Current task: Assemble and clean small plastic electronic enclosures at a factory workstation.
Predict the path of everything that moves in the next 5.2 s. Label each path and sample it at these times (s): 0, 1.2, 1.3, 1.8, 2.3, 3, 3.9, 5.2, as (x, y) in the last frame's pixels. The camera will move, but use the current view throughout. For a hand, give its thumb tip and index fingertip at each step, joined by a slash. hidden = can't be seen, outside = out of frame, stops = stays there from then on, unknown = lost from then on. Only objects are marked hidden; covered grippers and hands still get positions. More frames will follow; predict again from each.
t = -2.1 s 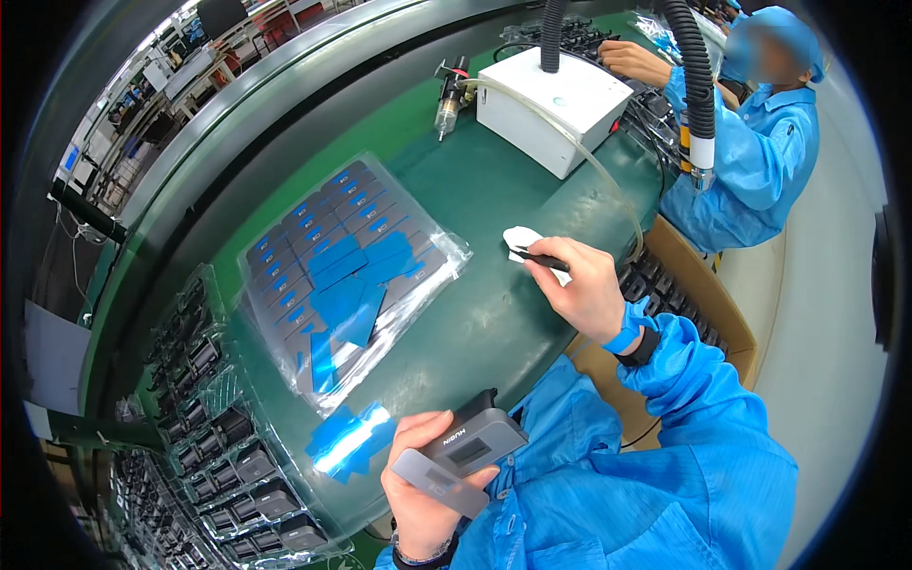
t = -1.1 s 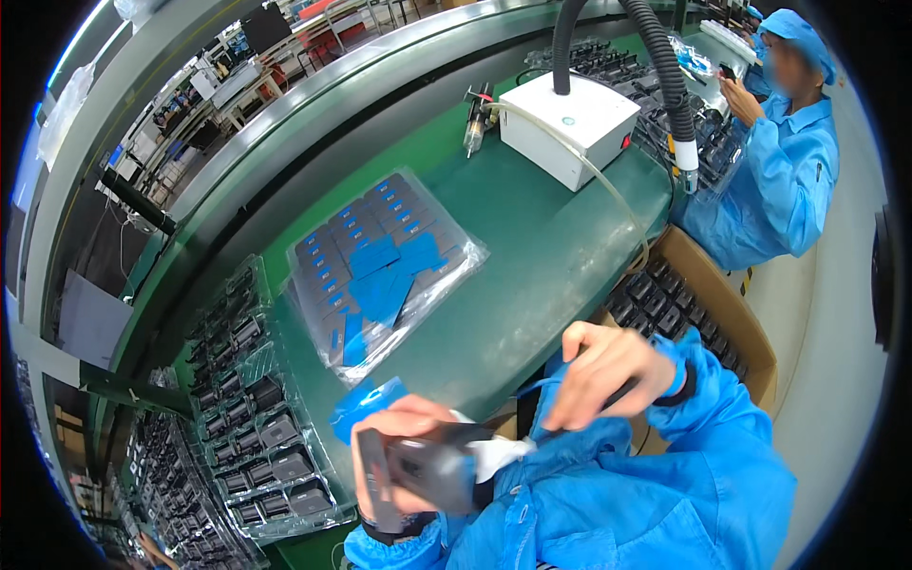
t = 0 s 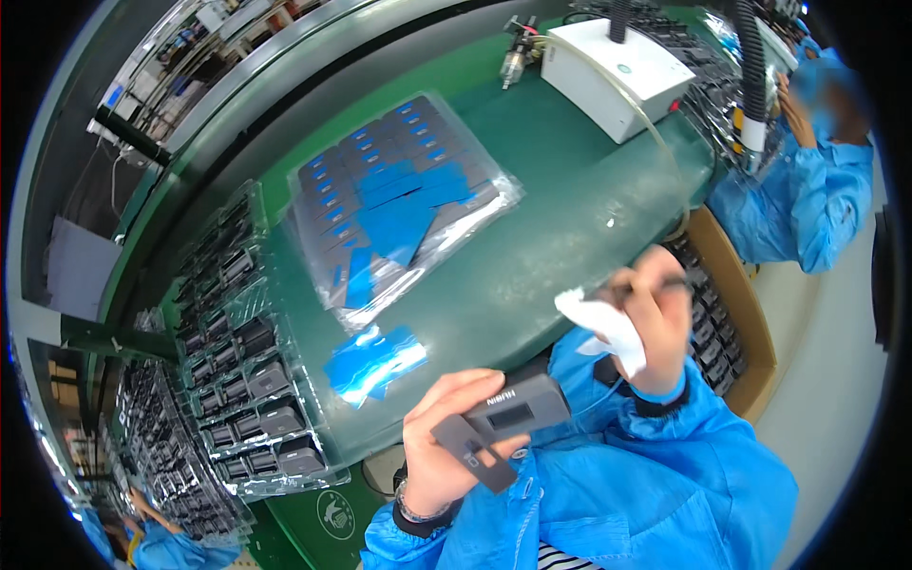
black tweezers: (641, 289) (555, 414) (556, 413) (560, 413) (638, 339) (635, 332) (562, 383) (566, 219)
white wiping cloth: (606, 326) (510, 377) (505, 371) (512, 374) (591, 332) (590, 332) (526, 385) (579, 206)
dark gray plastic enclosure: (519, 410) (486, 369) (487, 369) (489, 368) (486, 363) (484, 361) (484, 357) (462, 349)
thin gray cover plate: (475, 453) (469, 420) (470, 420) (472, 417) (458, 407) (457, 403) (467, 404) (450, 396)
left hand: (532, 441)/(509, 381) (499, 396)/(461, 353) (500, 397)/(462, 353) (502, 397)/(466, 352) (503, 396)/(467, 346) (501, 395)/(468, 344) (497, 386)/(464, 341) (480, 379)/(439, 338)
right hand: (621, 306)/(616, 288) (550, 423)/(529, 408) (548, 421)/(528, 406) (554, 423)/(534, 407) (606, 334)/(606, 333) (604, 330)/(609, 323) (538, 390)/(530, 376) (491, 427)/(498, 374)

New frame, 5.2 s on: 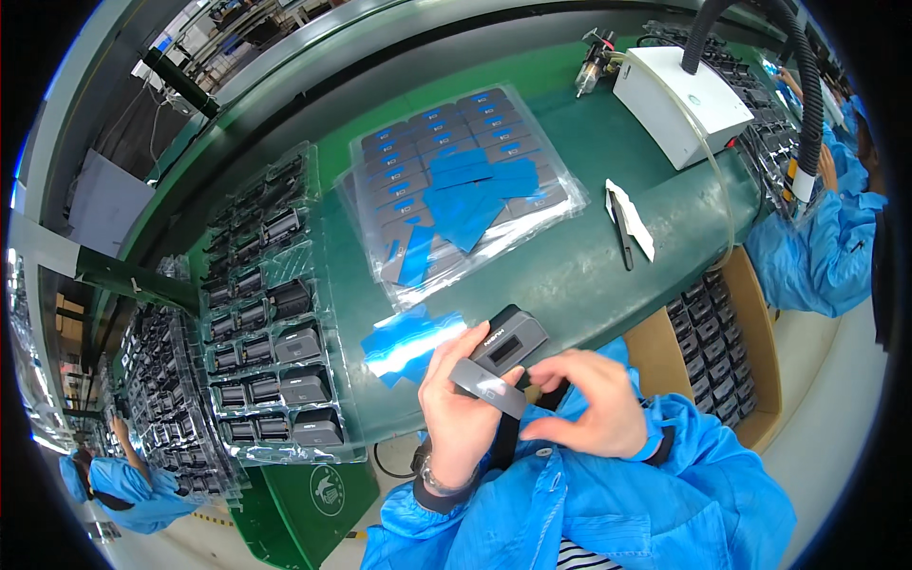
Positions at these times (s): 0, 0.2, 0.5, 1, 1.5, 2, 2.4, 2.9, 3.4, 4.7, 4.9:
dark gray plastic enclosure: (507, 342) (495, 343) (490, 359) (497, 367) (496, 368) (483, 366) (487, 365) (478, 358) (483, 363) (287, 265) (297, 263)
thin gray cover plate: (487, 388) (484, 388) (521, 367) (503, 374) (499, 374) (485, 374) (490, 373) (480, 365) (485, 369) (287, 265) (297, 263)
left hand: (519, 375)/(487, 328) (506, 372)/(471, 329) (505, 390)/(471, 336) (508, 391)/(481, 341) (509, 390)/(482, 342) (478, 384)/(467, 350) (482, 390)/(464, 358) (470, 376)/(454, 345) (484, 380)/(465, 354) (273, 262)/(274, 269) (282, 272)/(267, 269)
right hand: (526, 423)/(542, 371) (512, 422)/(518, 386) (558, 376)/(554, 345) (544, 384)/(527, 357) (540, 382)/(526, 355) (529, 383)/(521, 352) (516, 355)/(511, 367) (501, 352)/(501, 366) (513, 344)/(506, 363) (492, 334)/(476, 306) (484, 325)/(470, 297)

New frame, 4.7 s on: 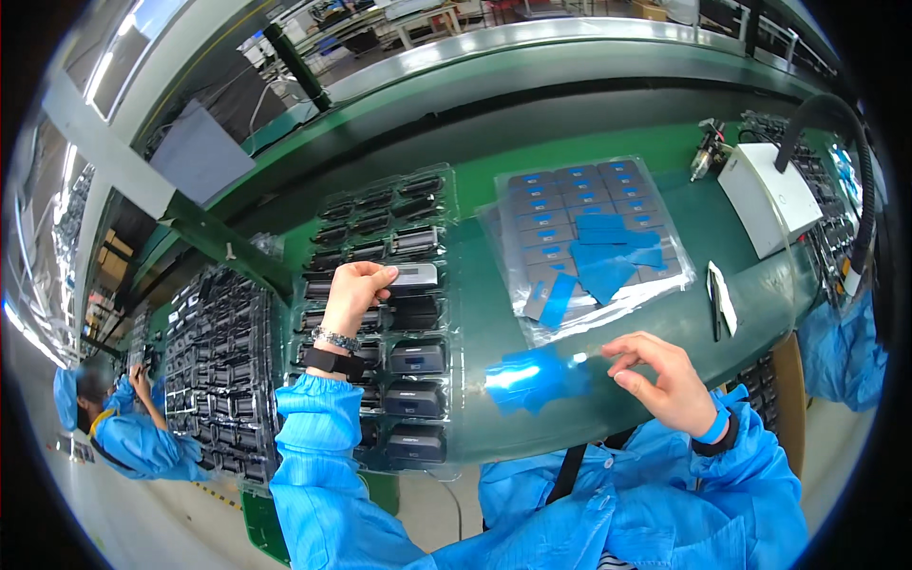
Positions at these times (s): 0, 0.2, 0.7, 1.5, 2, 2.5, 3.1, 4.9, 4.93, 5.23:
dark gray plastic enclosure: (415, 312) (415, 312) (415, 312) (415, 312) (415, 312) (415, 312) (417, 310) (611, 405) (618, 403) (727, 349)
thin gray cover plate: (557, 301) (557, 301) (570, 348) (589, 432) (626, 381) (669, 365) (669, 374) (695, 383) (697, 382) (739, 435)
blue protective film strip: (557, 301) (557, 301) (531, 370) (594, 433) (554, 383) hidden hidden hidden hidden hidden
left hand: (398, 270)/(393, 276) (399, 281)/(380, 274) (500, 374)/(494, 355) (587, 445)/(575, 442) (549, 384)/(548, 383) (472, 361)/(460, 338) (402, 313)/(407, 306) (595, 391)/(620, 381) (609, 392)/(625, 381) (733, 324)/(740, 343)
right hand: (621, 376)/(612, 350) (613, 368)/(606, 342) (570, 366)/(560, 351) (641, 425)/(629, 411) (663, 387)/(665, 366) (679, 383)/(692, 351) (682, 390)/(694, 358) (708, 397)/(720, 372) (710, 397)/(723, 374) (746, 443)/(768, 412)

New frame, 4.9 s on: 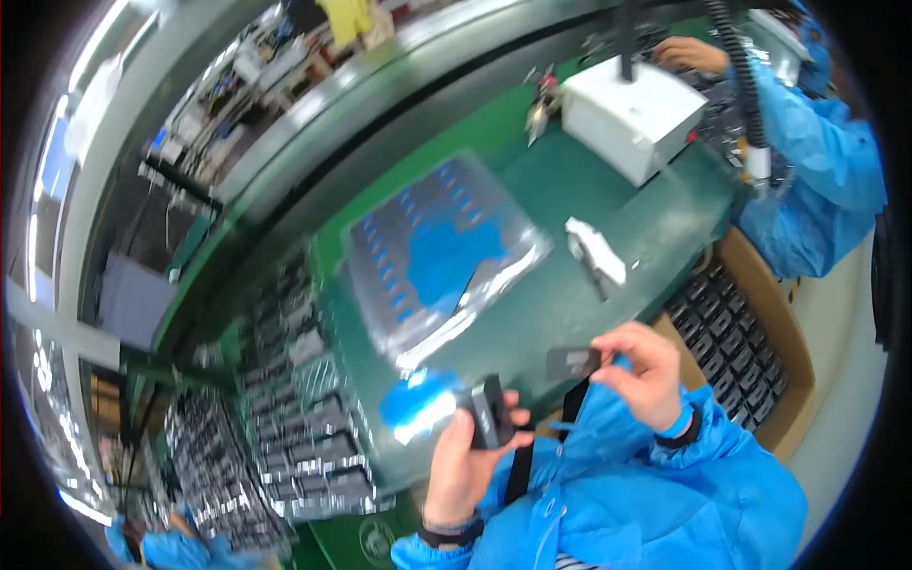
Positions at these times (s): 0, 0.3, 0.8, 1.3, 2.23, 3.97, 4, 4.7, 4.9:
dark gray plastic enclosure: (487, 412) (613, 310) (705, 216) (710, 237) (466, 428) (458, 435) (459, 435) (471, 439) (467, 438)
thin gray cover plate: (573, 363) (621, 421) (702, 394) (693, 381) (501, 383) (499, 411) (494, 416) (477, 445) (473, 442)
left hand: (455, 411)/(493, 387) (595, 285)/(621, 297) (696, 196)/(713, 213) (699, 216)/(714, 229) (427, 434)/(461, 402) (468, 462)/(459, 412) (468, 463)/(459, 412) (410, 433)/(468, 417) (413, 429)/(465, 415)
right hand: (591, 376)/(596, 348) (641, 422)/(656, 381) (709, 405)/(726, 371) (696, 392)/(713, 361) (520, 413)/(505, 384) (528, 410)/(518, 383) (524, 416)/(511, 393) (515, 442)/(496, 421) (510, 441)/(490, 422)

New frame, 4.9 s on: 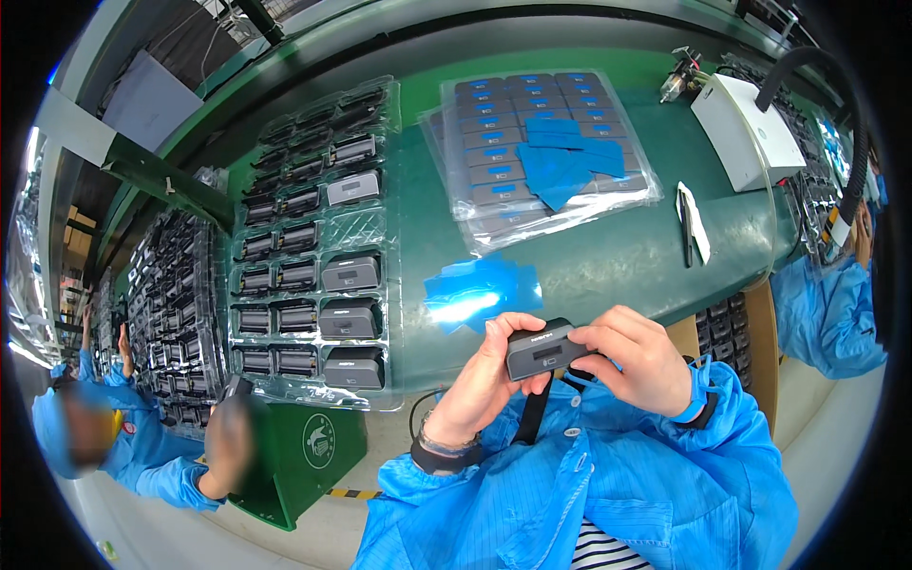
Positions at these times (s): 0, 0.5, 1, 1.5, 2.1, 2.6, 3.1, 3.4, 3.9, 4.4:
dark gray plastic enclosure: (546, 349) (555, 345) (530, 358) (487, 344) (433, 351) (432, 351) (440, 374) (433, 379) (407, 371) (406, 353)
thin gray cover plate: (549, 356) (559, 350) (533, 364) (490, 348) (433, 351) (432, 351) (440, 374) (435, 382) (411, 375) (410, 356)
left hand: (488, 318)/(543, 323) (555, 352)/(555, 326) (534, 389)/(536, 353) (488, 358)/(471, 314) (446, 351)/(431, 313) (447, 347)/(429, 316) (439, 355)/(428, 327) (419, 363)/(426, 337) (391, 384)/(393, 345) (405, 376)/(390, 336)
right hand: (584, 368)/(580, 339) (601, 349)/(596, 324) (579, 339)/(579, 331) (532, 346)/(550, 334) (473, 330)/(491, 337) (472, 325)/(490, 339) (473, 340)/(471, 352) (453, 356)/(464, 365) (432, 357)/(428, 357) (415, 320)/(424, 339)

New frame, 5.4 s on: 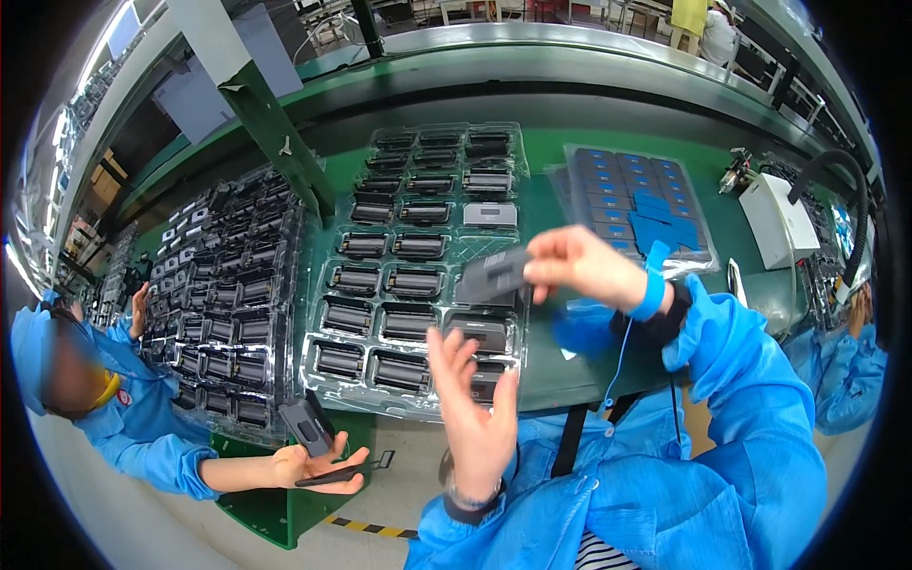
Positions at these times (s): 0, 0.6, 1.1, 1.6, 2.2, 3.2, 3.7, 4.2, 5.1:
black tweezers: (731, 281) (731, 281) (731, 281) (737, 298) (734, 291) (764, 346) (749, 378) (730, 407) (704, 387)
white wiping cloth: (738, 282) (738, 282) (738, 282) (738, 282) (733, 284) (741, 333) (732, 382) (725, 414) (709, 372)
dark gray plastic enclosure: (496, 276) (488, 241) stops
thin gray cover plate: (496, 276) (488, 241) stops
dark gray plastic enclosure: (308, 425) (308, 425) (290, 432) (500, 401) (673, 336) (670, 327) (666, 325) (666, 325) (671, 334)
left hand: (497, 371)/(430, 330) (285, 434)/(268, 389) (271, 413)/(277, 414) (343, 431)/(302, 403) (648, 339)/(652, 339) (653, 329)/(652, 330) (717, 392)/(715, 380) (715, 442)/(722, 443) (658, 353)/(669, 312)
right hand: (528, 276)/(520, 275) (508, 245)/(528, 240) (541, 271)/(548, 237) (756, 316)/(757, 297) (738, 302)/(743, 290) (775, 343)/(767, 335) (756, 377)/(753, 368) (736, 412)/(742, 402) (703, 384)/(711, 367)

